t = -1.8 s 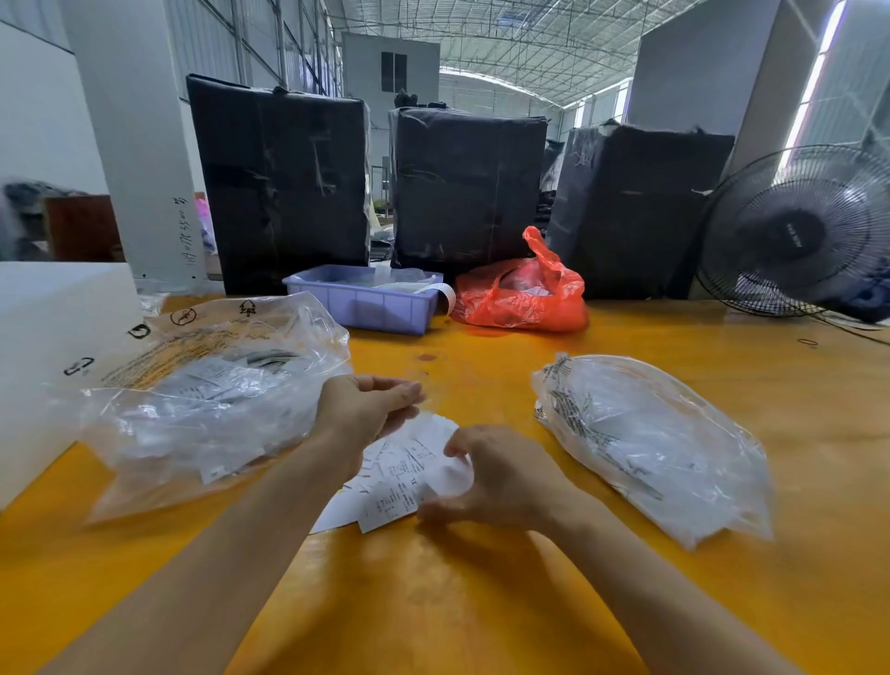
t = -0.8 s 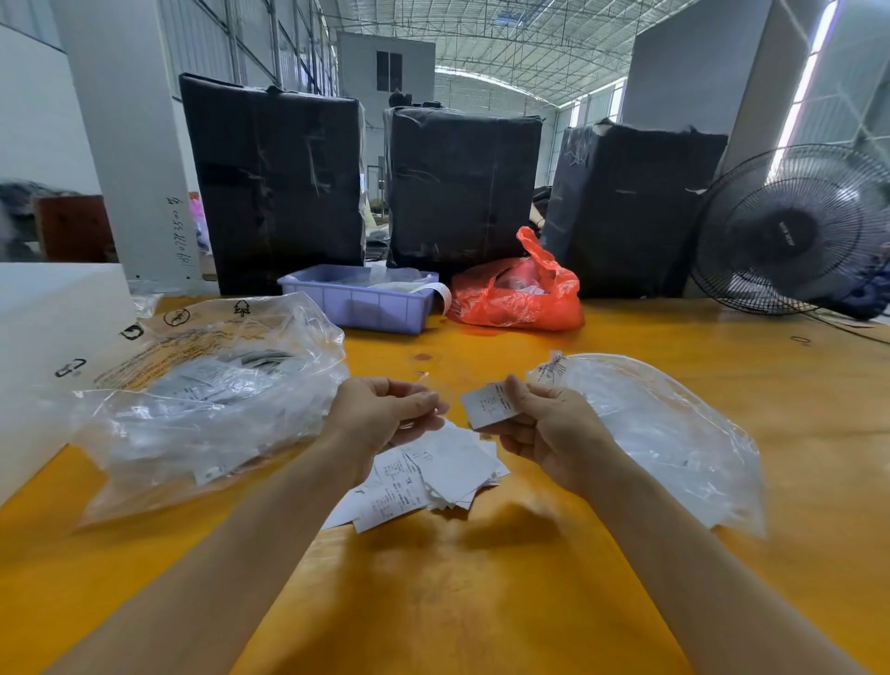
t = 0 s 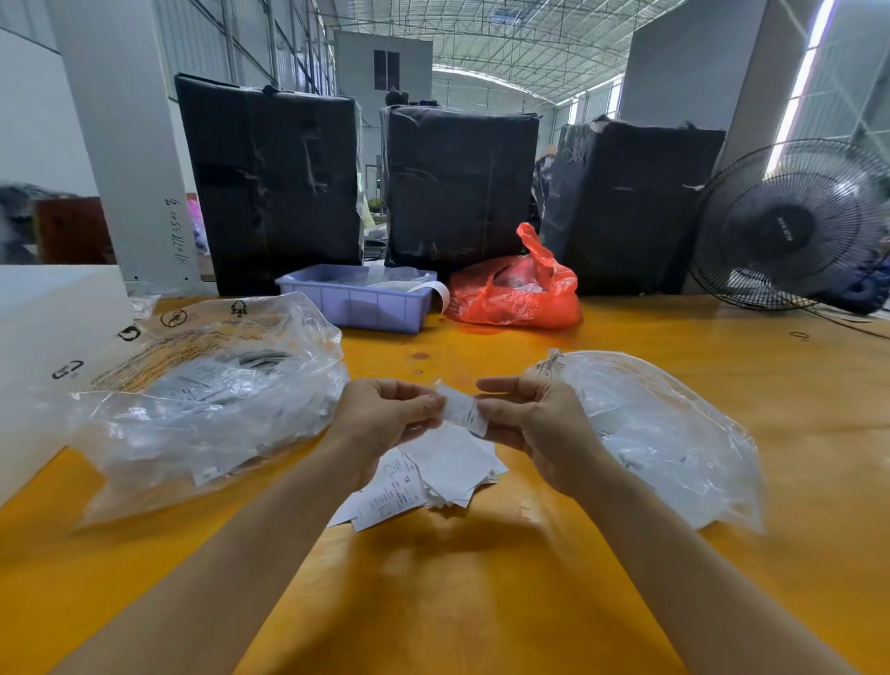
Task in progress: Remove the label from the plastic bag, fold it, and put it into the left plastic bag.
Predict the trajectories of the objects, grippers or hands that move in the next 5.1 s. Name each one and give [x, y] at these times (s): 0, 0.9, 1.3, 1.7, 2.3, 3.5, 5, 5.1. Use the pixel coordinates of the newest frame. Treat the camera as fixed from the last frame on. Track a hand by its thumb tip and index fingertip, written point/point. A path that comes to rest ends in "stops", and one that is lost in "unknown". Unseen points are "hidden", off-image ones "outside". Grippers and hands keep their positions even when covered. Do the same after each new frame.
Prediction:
white paper label: [460, 409] [505, 354] [485, 374] [489, 371] [481, 380] [436, 413] hidden hidden
left hand: [445, 404]/[436, 402] [463, 411]/[453, 410] [458, 410]/[463, 408] [461, 405]/[466, 409] [459, 406]/[448, 399] [445, 373]/[436, 383] unknown
right hand: [474, 405]/[471, 388] [500, 367]/[509, 357] [479, 378]/[487, 376] [482, 372]/[488, 371] [472, 385]/[478, 387] [449, 402]/[451, 393] [612, 413]/[615, 418] [623, 405]/[622, 419]

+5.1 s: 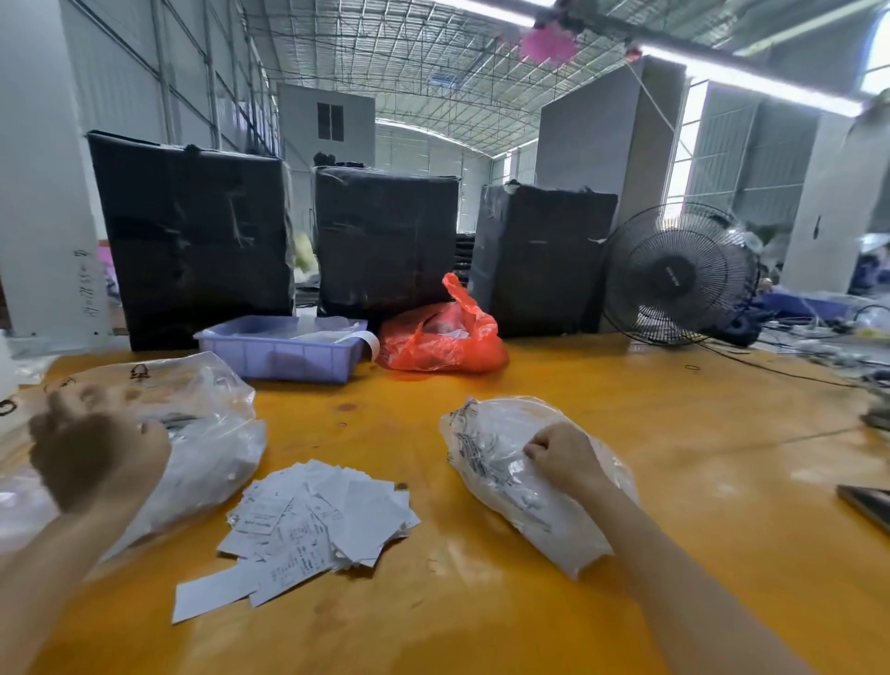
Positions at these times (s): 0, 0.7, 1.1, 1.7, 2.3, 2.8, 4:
white paper label: [364, 522] [364, 522] [364, 522] [364, 522] [364, 522] [364, 522] [384, 469]
thin clear plastic tag fastener: hidden hidden [375, 444] [347, 471] [354, 455] hidden hidden
left hand: [153, 434]/[138, 410] [243, 434]/[248, 404] [364, 397]/[388, 438] [339, 421]/[347, 453] [356, 462]/[333, 436] [364, 462]/[363, 459] [330, 440]/[324, 445]
right hand: [531, 447]/[532, 460] [539, 416]/[537, 416] [387, 432]/[388, 433] [362, 466]/[374, 446] [346, 491]/[358, 479] [362, 456]/[360, 459] [382, 467]/[387, 474]

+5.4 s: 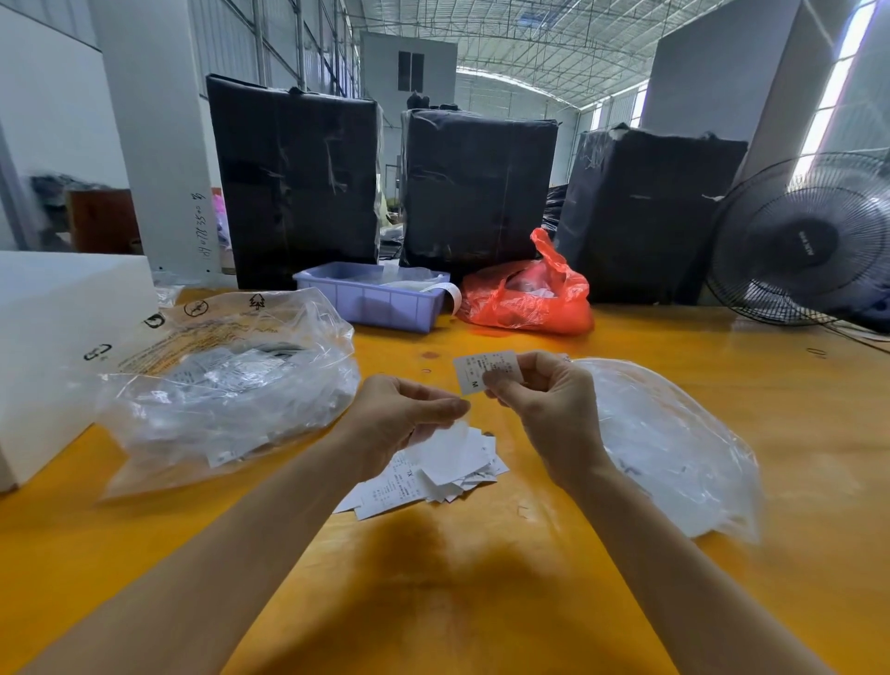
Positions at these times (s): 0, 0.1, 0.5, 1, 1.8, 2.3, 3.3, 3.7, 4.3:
white paper label: [487, 372] [485, 373] [473, 390] [450, 424] [447, 429] [460, 417] hidden hidden hidden
left hand: [471, 409]/[464, 406] [471, 409]/[464, 408] [467, 410]/[458, 409] [462, 386]/[460, 414] [462, 379]/[462, 385] [466, 393]/[457, 412] [192, 370]/[182, 372] [298, 325]/[273, 296] [497, 422]/[486, 430]
right hand: [482, 371]/[489, 368] [482, 374]/[489, 368] [472, 398]/[475, 393] [461, 402]/[458, 381] [451, 406]/[451, 383] [473, 393]/[475, 384] [599, 431]/[603, 425] [613, 392]/[617, 392] [473, 399]/[484, 378]

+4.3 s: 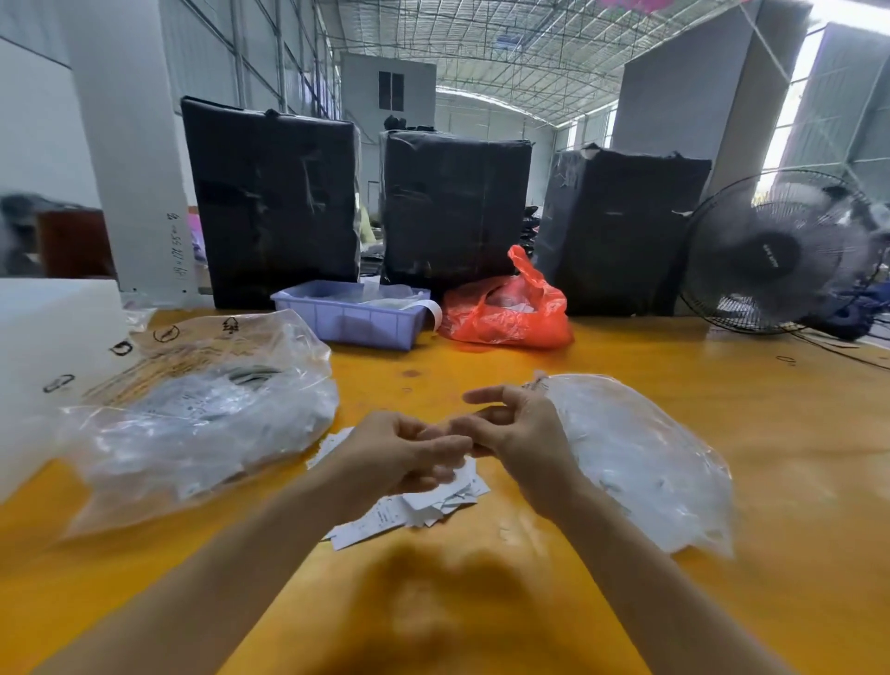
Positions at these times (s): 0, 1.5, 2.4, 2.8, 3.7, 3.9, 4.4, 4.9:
white paper label: [438, 491] [429, 496] [468, 425] [483, 394] [468, 412] [474, 402] [481, 396] [483, 396]
thin clear plastic tag fastener: hidden [376, 394] hidden hidden hidden hidden [444, 430] [444, 430]
left hand: [473, 444]/[464, 452] [393, 401]/[375, 405] [432, 420]/[429, 431] [448, 437]/[445, 440] [432, 416]/[435, 426] [440, 424]/[444, 434] [445, 428]/[454, 444] [442, 425]/[445, 432]
right hand: [450, 420]/[461, 398] [408, 528]/[411, 463] [469, 422]/[469, 408] [479, 395]/[495, 375] [458, 421]/[466, 409] [467, 408]/[475, 401] [471, 397]/[483, 392] [472, 398]/[484, 394]

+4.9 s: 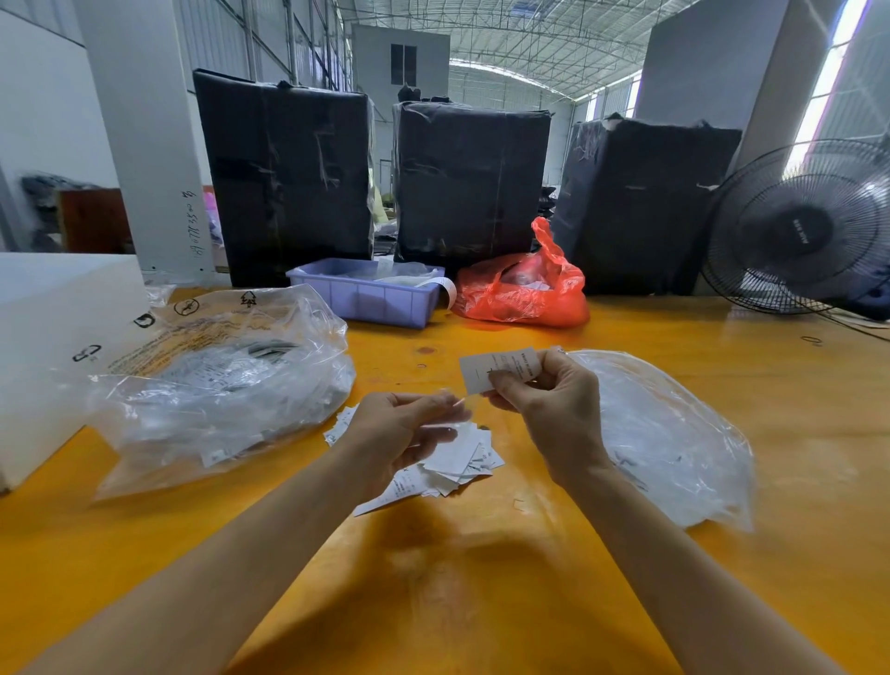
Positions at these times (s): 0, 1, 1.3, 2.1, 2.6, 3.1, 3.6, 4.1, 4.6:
white paper label: [501, 369] [463, 415] [445, 422] [459, 403] [239, 348] hidden hidden hidden hidden
white XXL paper label: hidden hidden hidden [449, 447] [449, 447] [449, 447] [449, 447] [446, 446] [462, 408]
left hand: [459, 397]/[462, 404] [460, 401]/[462, 414] [453, 396]/[452, 406] [445, 407]/[440, 410] [210, 354]/[212, 353] [228, 338]/[186, 321] [455, 339]/[442, 342] [426, 391]/[409, 397] [420, 397]/[409, 391]
right hand: [489, 371]/[502, 367] [471, 388]/[456, 401] [462, 388]/[450, 391] [486, 386]/[483, 380] [607, 431]/[629, 426] [640, 390]/[625, 408] [499, 371]/[492, 376] [451, 429]/[461, 409] [484, 391]/[473, 413]

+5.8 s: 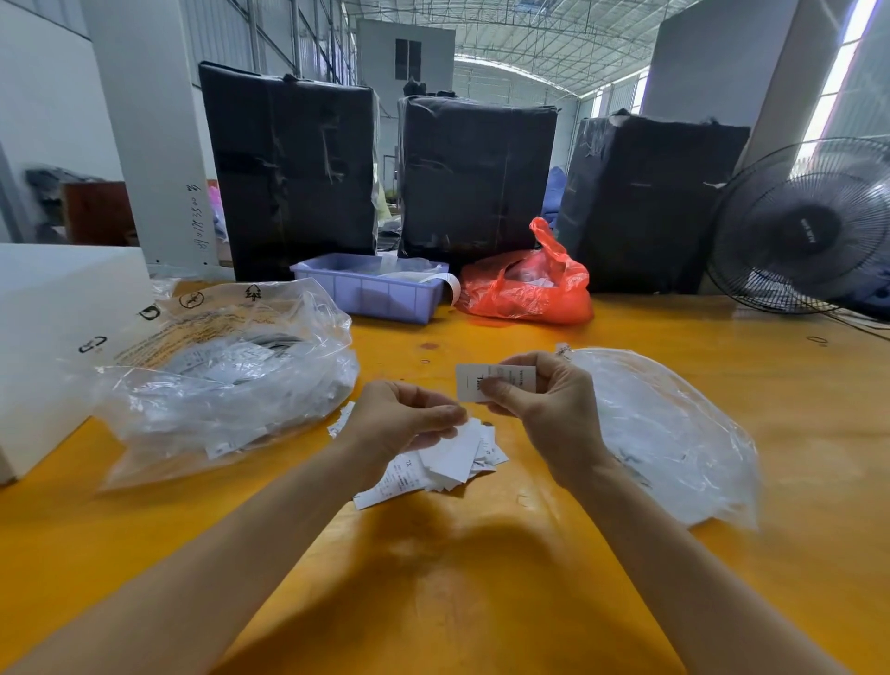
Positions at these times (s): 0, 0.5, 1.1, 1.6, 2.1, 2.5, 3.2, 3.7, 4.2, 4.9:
white XXL paper label: [495, 383] [497, 385] [476, 408] [470, 409] [493, 378] [494, 373] [492, 380] stops
thin clear plastic tag fastener: hidden hidden hidden hidden [453, 420] [447, 413] [455, 408] [441, 383] hidden hidden
left hand: [467, 413]/[460, 411] [466, 410]/[461, 410] [465, 411]/[459, 417] [457, 396]/[458, 415] [457, 403]/[456, 407] [457, 397]/[457, 404] stops
right hand: [479, 382]/[495, 372] [482, 382]/[495, 375] [467, 414]/[464, 404] [468, 409]/[469, 381] [491, 377]/[504, 357] [491, 374]/[508, 355] [490, 380]/[503, 361] [491, 378]/[508, 363] [482, 390]/[497, 373] [487, 387]/[500, 371]

